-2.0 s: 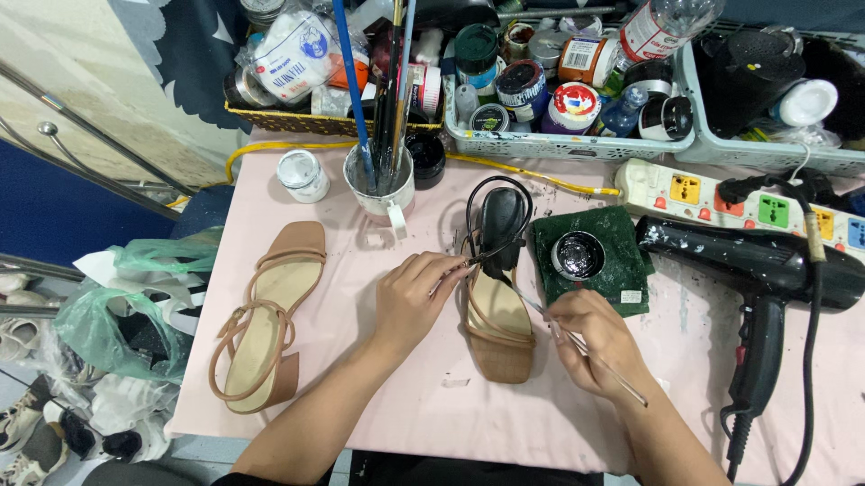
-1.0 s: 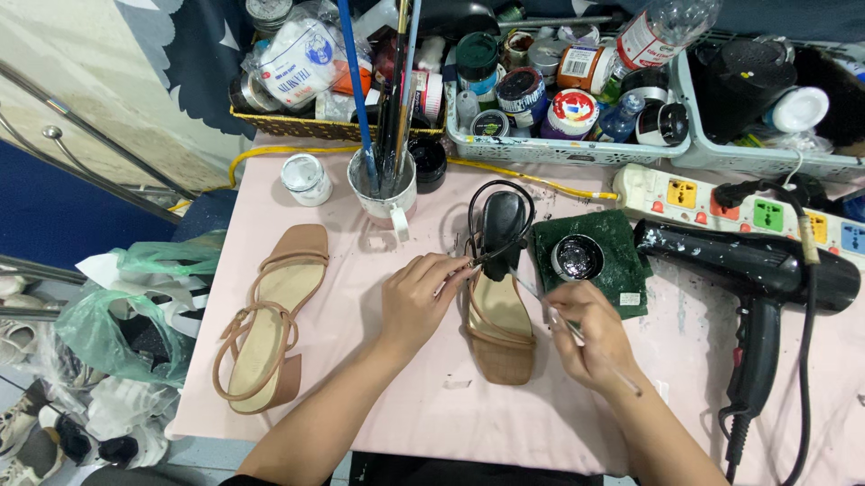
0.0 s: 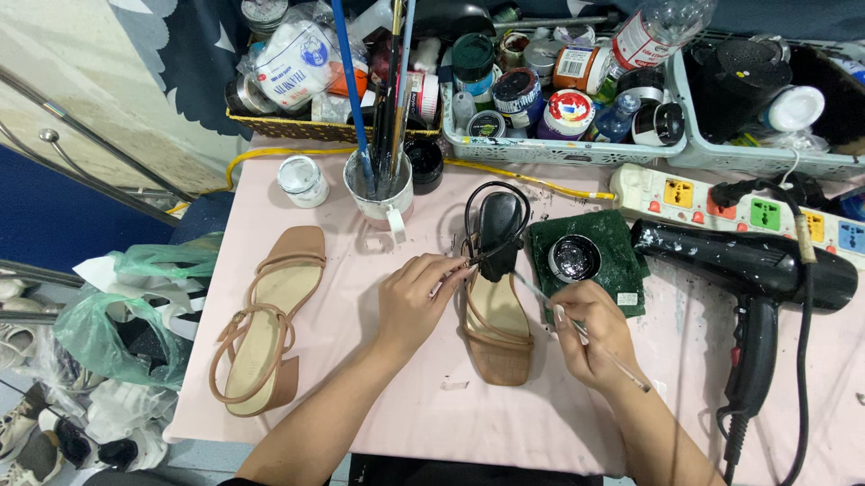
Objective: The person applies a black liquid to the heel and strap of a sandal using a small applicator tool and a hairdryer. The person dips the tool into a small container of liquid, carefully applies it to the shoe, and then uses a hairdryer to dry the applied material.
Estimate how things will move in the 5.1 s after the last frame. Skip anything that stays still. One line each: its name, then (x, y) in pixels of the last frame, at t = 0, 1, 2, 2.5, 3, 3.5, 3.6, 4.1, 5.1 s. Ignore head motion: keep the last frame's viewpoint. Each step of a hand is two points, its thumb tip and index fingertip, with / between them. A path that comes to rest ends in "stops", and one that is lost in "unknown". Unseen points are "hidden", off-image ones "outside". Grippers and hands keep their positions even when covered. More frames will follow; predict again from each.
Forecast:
thin clear-handled paintbrush: (578, 328) (564, 333) (559, 326) (577, 328) (580, 328) (715, 319) (697, 314) (617, 347) (617, 347)
black hairdryer: (754, 269) (754, 269) (754, 269) (754, 269) (754, 269) (754, 269) (754, 269) (754, 269) (776, 210)
right hand: (552, 305)/(560, 305) (547, 323)/(552, 320) (544, 323)/(549, 316) (563, 322)/(568, 319) (563, 319)/(567, 316) (686, 293)/(699, 293) (666, 300)/(674, 300) (716, 336)/(747, 323) (749, 329)/(789, 284)

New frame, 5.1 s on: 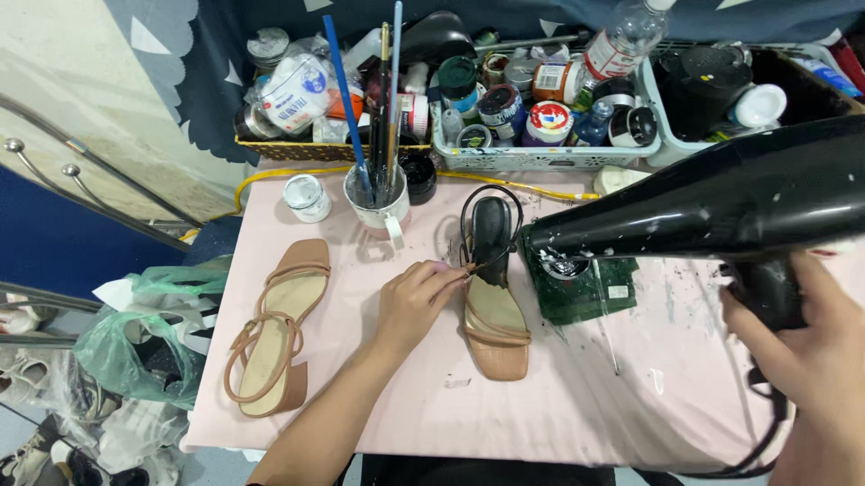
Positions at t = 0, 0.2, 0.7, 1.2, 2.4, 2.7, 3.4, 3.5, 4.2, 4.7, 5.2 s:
black hairdryer: (743, 196) (736, 213) (696, 254) (714, 258) (733, 298) (737, 301) (735, 268) (734, 258) (716, 231) (664, 204) (602, 190)
left hand: (458, 282)/(458, 271) (460, 281)/(458, 274) (456, 271)/(453, 262) (453, 268)/(452, 256) (449, 265)/(448, 254) (452, 266)/(449, 256) (458, 280)/(464, 267) (455, 286)/(466, 271) stops
right hand: (728, 306)/(759, 261) (725, 298)/(743, 270) (686, 302)/(711, 275) (702, 320)/(724, 290) (734, 333)/(750, 309) (736, 329)/(752, 307) (723, 310)/(741, 291) (722, 303)/(739, 283) (724, 284)/(730, 275) (658, 256)/(675, 225) (633, 239)/(650, 217)

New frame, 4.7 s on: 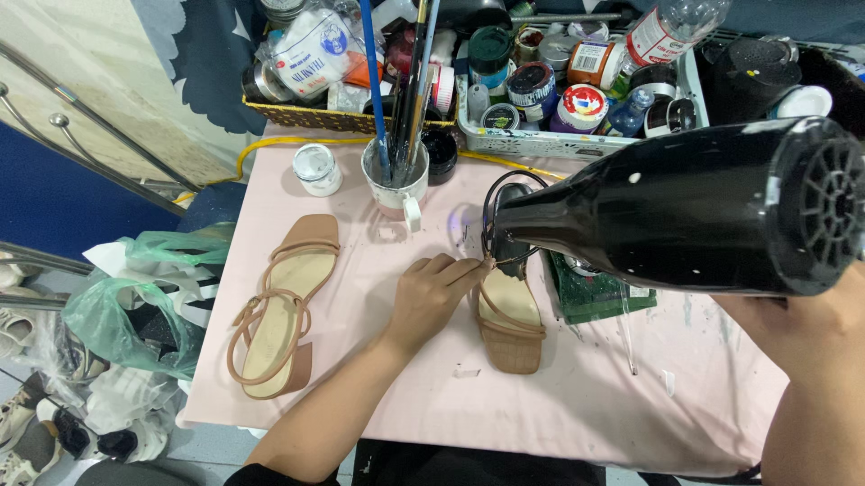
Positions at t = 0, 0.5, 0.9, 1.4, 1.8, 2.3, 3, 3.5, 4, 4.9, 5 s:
black hairdryer: (703, 209) (635, 189) (682, 182) (714, 234) (755, 179) (690, 168) (732, 203) (746, 203) (714, 264) (726, 279) (721, 284)
dark green square pad: (599, 293) (599, 293) (599, 293) (599, 293) (599, 293) (599, 293) (599, 293) (599, 293) (599, 293) (599, 293) (741, 326)
left hand: (469, 283)/(485, 262) (469, 282)/(488, 262) (470, 281)/(486, 263) (467, 281)/(484, 261) (468, 283)/(484, 263) (468, 282)/(484, 264) (469, 281)/(484, 264) (467, 277)/(474, 268) (474, 271)/(474, 261) (579, 340)/(591, 311) (572, 325)/(585, 297)
right hand: (694, 265)/(721, 234) (669, 244)/(693, 224) (699, 242)/(734, 218) (719, 297)/(738, 265) (764, 265)/(777, 243) (709, 248)/(728, 220) (728, 276)/(756, 249) (722, 278)/(749, 252) (709, 336)/(714, 330) (736, 344)/(703, 334) (735, 348)/(703, 339)

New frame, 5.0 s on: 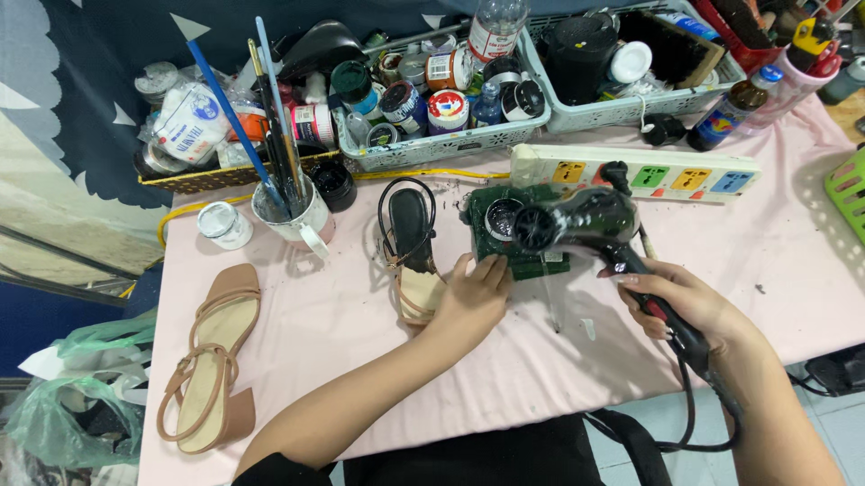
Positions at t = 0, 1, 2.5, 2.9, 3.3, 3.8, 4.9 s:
thin clear-handled paintbrush: (547, 283) (547, 283) (547, 283) (546, 266) (542, 287) (581, 226) (583, 251)
black hairdryer: (595, 225) (607, 208) (628, 188) stops
left hand: (496, 300)/(502, 272) (500, 277)/(502, 269) (477, 309)/(481, 295) (426, 296)/(424, 273) (374, 271)/(365, 248) (372, 264)/(369, 246) (386, 268)/(384, 274)
right hand: (627, 278)/(605, 279) (630, 255)/(627, 266) (582, 261)/(592, 242) (539, 283)/(552, 260) (537, 305)/(545, 280) (559, 222)/(550, 224) (561, 233)/(567, 236)

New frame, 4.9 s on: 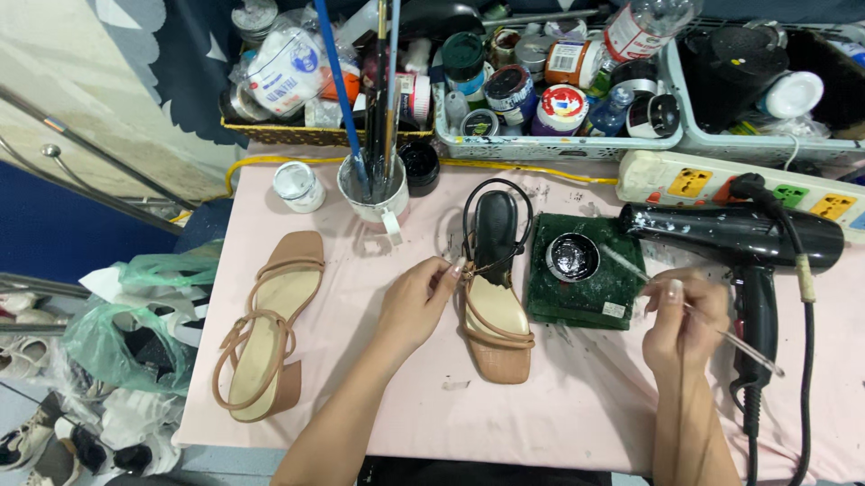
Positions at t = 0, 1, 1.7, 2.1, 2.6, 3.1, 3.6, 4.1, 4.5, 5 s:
thin clear-handled paintbrush: (689, 309) (614, 316) (600, 322) (606, 314) (613, 314) (622, 308) (648, 302) (634, 301) (626, 301) (597, 311)
left hand: (456, 273)/(449, 277) (466, 277)/(464, 266) (467, 278)/(464, 266) (468, 279)/(464, 266) (468, 278)/(464, 266) (470, 279)/(466, 266) (471, 276)/(471, 274) (461, 266)/(475, 279) (472, 273)/(476, 279) (475, 274)/(471, 274)
right hand: (667, 282)/(673, 287) (597, 298)/(619, 303) (575, 301)/(597, 305) (581, 295)/(603, 302) (584, 293)/(607, 300) (592, 289)/(614, 293) (643, 284)/(652, 295) (628, 281)/(640, 294) (615, 280)/(631, 288) (578, 285)/(599, 297)

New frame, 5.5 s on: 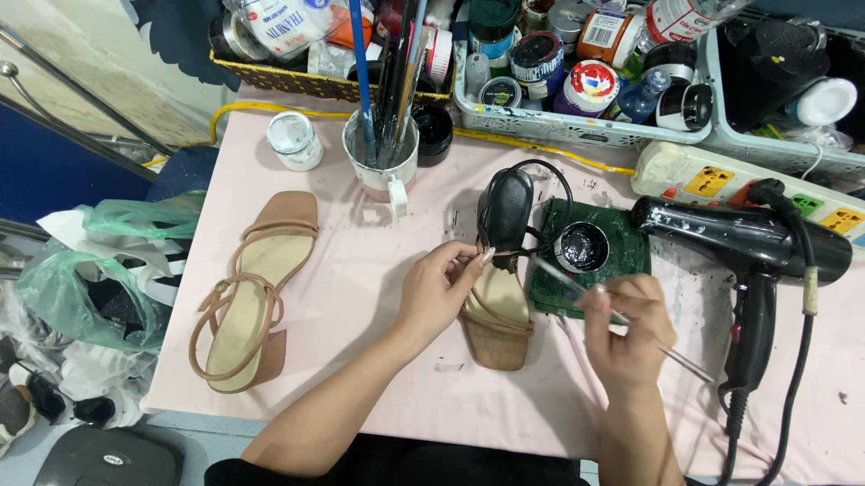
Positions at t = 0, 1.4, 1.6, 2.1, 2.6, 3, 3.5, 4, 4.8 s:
thin clear-handled paintbrush: (620, 317) (658, 286) (712, 298) (622, 257) (603, 253) (595, 253) (604, 253) (606, 263) (666, 283)
right hand: (602, 286)/(619, 301) (632, 271)/(646, 277) (676, 271)/(686, 281) (593, 252)/(603, 254) (579, 250)/(592, 250) (571, 254)/(585, 251) (579, 251)/(591, 249) (579, 258)/(598, 254) (614, 273)/(636, 267)

